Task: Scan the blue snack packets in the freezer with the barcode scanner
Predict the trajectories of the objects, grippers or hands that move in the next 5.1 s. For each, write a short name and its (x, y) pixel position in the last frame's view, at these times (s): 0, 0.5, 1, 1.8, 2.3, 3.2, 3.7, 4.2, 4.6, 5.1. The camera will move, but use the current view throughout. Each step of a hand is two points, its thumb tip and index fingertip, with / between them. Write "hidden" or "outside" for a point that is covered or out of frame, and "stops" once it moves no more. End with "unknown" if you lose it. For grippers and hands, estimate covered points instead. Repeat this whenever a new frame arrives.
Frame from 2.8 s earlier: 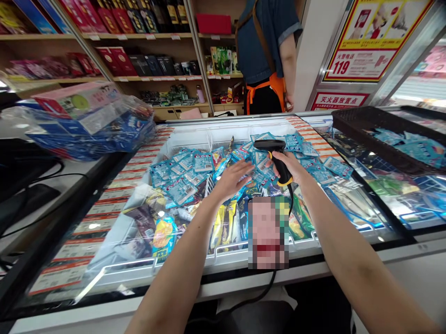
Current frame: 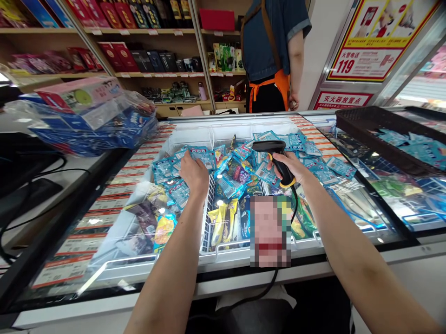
blue snack packet: (202, 159) (203, 168) (200, 171) stops
blue snack packet: hidden hidden (247, 171) (243, 169) (231, 163) (222, 155) (222, 156) (219, 155) (206, 158) (209, 160)
left hand: (198, 158)/(190, 150) (213, 165)/(218, 159) (254, 170)/(252, 170) (249, 173)/(245, 163) (225, 160)/(223, 160) (217, 156)/(213, 158) (217, 156)/(213, 158) (213, 154)/(209, 155) (202, 156)/(197, 148) (213, 165)/(218, 157)

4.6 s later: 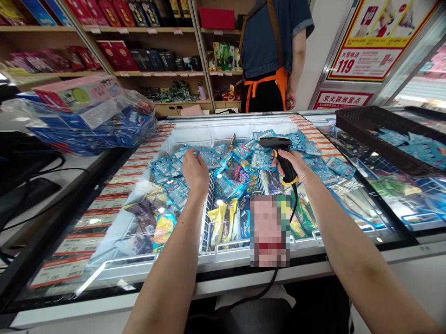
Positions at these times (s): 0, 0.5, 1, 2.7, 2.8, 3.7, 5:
black and yellow barcode scanner: (281, 153) (282, 153) (283, 153) (274, 159) (274, 159) (272, 161) (284, 154)
blue snack packet: (262, 160) (262, 160) (262, 160) (215, 155) (215, 155) (214, 154) (211, 157)
left hand: (201, 156)/(197, 148) (213, 164)/(218, 157) (252, 174)/(258, 166) (209, 155)/(206, 149) unknown
right hand: (280, 151)/(275, 156) (281, 151)/(275, 156) (282, 150)/(276, 155) (273, 159)/(270, 163) (273, 159)/(270, 163) (271, 162)/(269, 167) (285, 151)/(279, 156)

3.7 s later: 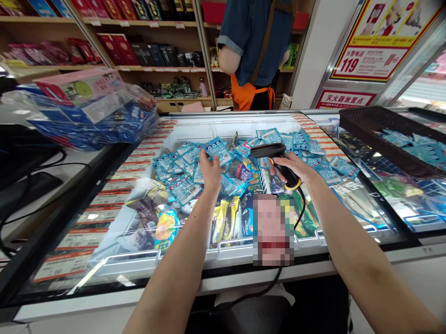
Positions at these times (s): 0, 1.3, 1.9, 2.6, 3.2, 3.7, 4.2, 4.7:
black and yellow barcode scanner: (277, 160) (289, 153) (298, 150) (304, 146) (304, 145) (301, 147) (297, 148) (292, 154)
blue snack packet: hidden (267, 137) (267, 137) (274, 137) (274, 140) (264, 145) (246, 148) (224, 150)
left hand: (217, 155)/(213, 152) (224, 163)/(230, 157) (244, 164)/(249, 158) (268, 142)/(268, 132) (273, 144)/(267, 133) (268, 151)/(258, 142) unknown
right hand: (276, 160)/(273, 165) (290, 149)/(283, 155) (298, 147)/(292, 150) (306, 141)/(298, 145) (305, 141)/(297, 144) (301, 144)/(294, 147) (298, 145)/(291, 149) (291, 149)/(286, 156)

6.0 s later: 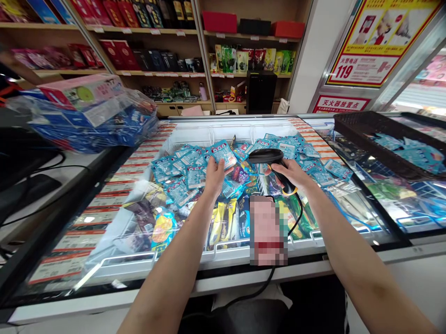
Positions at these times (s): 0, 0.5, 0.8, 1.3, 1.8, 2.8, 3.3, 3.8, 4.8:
black and yellow barcode scanner: (275, 165) (282, 159) (287, 156) (290, 154) (290, 152) (290, 153) (286, 157) (281, 162) (283, 161)
blue snack packet: (223, 155) (216, 150) (211, 158) (209, 157) (208, 157) hidden hidden hidden hidden
blue snack packet: hidden hidden (259, 149) (259, 149) (259, 149) (241, 153) (234, 155) (235, 154) (229, 153)
left hand: (227, 159)/(219, 165) (218, 157)/(215, 154) (214, 159)/(203, 145) (220, 167)/(225, 163) (237, 163)/(239, 156) (241, 156)/(233, 153) (233, 161)/(227, 154) (232, 160)/(225, 152) (230, 159)/(222, 149)
right hand: (273, 166)/(271, 171) (281, 157)/(278, 162) (286, 153)/(281, 158) (290, 151)/(284, 155) (291, 150)/(285, 155) (289, 151)/(284, 156) (287, 153)/(281, 160) (279, 161)/(275, 165) (281, 158)/(278, 165)

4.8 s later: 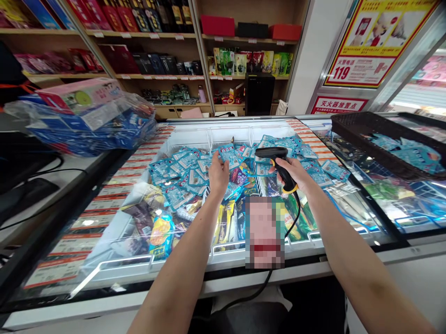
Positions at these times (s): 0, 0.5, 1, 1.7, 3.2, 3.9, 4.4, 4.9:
black and yellow barcode scanner: (279, 162) (282, 159) (282, 160) (289, 155) (289, 156) (285, 158) (279, 161) (279, 162)
blue snack packet: (226, 155) (219, 156) (217, 161) (211, 158) hidden hidden hidden hidden
blue snack packet: hidden (244, 154) (244, 154) (244, 154) hidden (227, 155) stops
left hand: (227, 161)/(219, 151) (221, 162)/(212, 150) (231, 168)/(234, 164) (240, 164)/(241, 156) unknown
right hand: (277, 159)/(274, 166) (281, 156)/(277, 162) (282, 156)/(279, 163) (290, 150)/(284, 157) (289, 150)/(284, 157) (284, 154)/(280, 161) (278, 158)/(276, 166) (277, 160)/(273, 170)

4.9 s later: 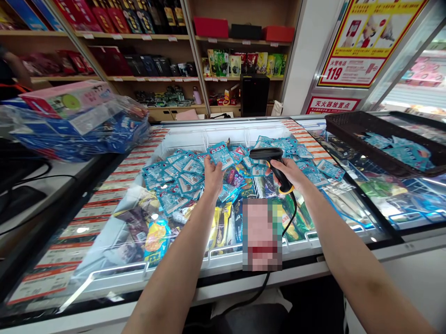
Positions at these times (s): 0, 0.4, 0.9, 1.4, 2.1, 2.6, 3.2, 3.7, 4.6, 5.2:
black and yellow barcode scanner: (275, 163) (274, 164) (272, 166) (275, 163) (282, 157) (283, 157) (283, 156) (283, 157) (279, 159) (273, 163)
blue snack packet: (221, 156) (221, 155) (223, 156) (226, 156) (207, 161) (207, 158) hidden hidden hidden hidden
blue snack packet: hidden hidden hidden hidden (259, 158) (259, 158) (260, 156) (247, 160) (224, 156) (218, 153)
right hand: (272, 162)/(269, 171) (271, 163)/(269, 173) (270, 165)/(268, 171) (273, 160)/(271, 166) (284, 153)/(277, 160) (283, 153)/(278, 160) (284, 152)/(277, 159) (282, 153)/(277, 160) (278, 155)/(274, 161) (273, 161)/(269, 167)

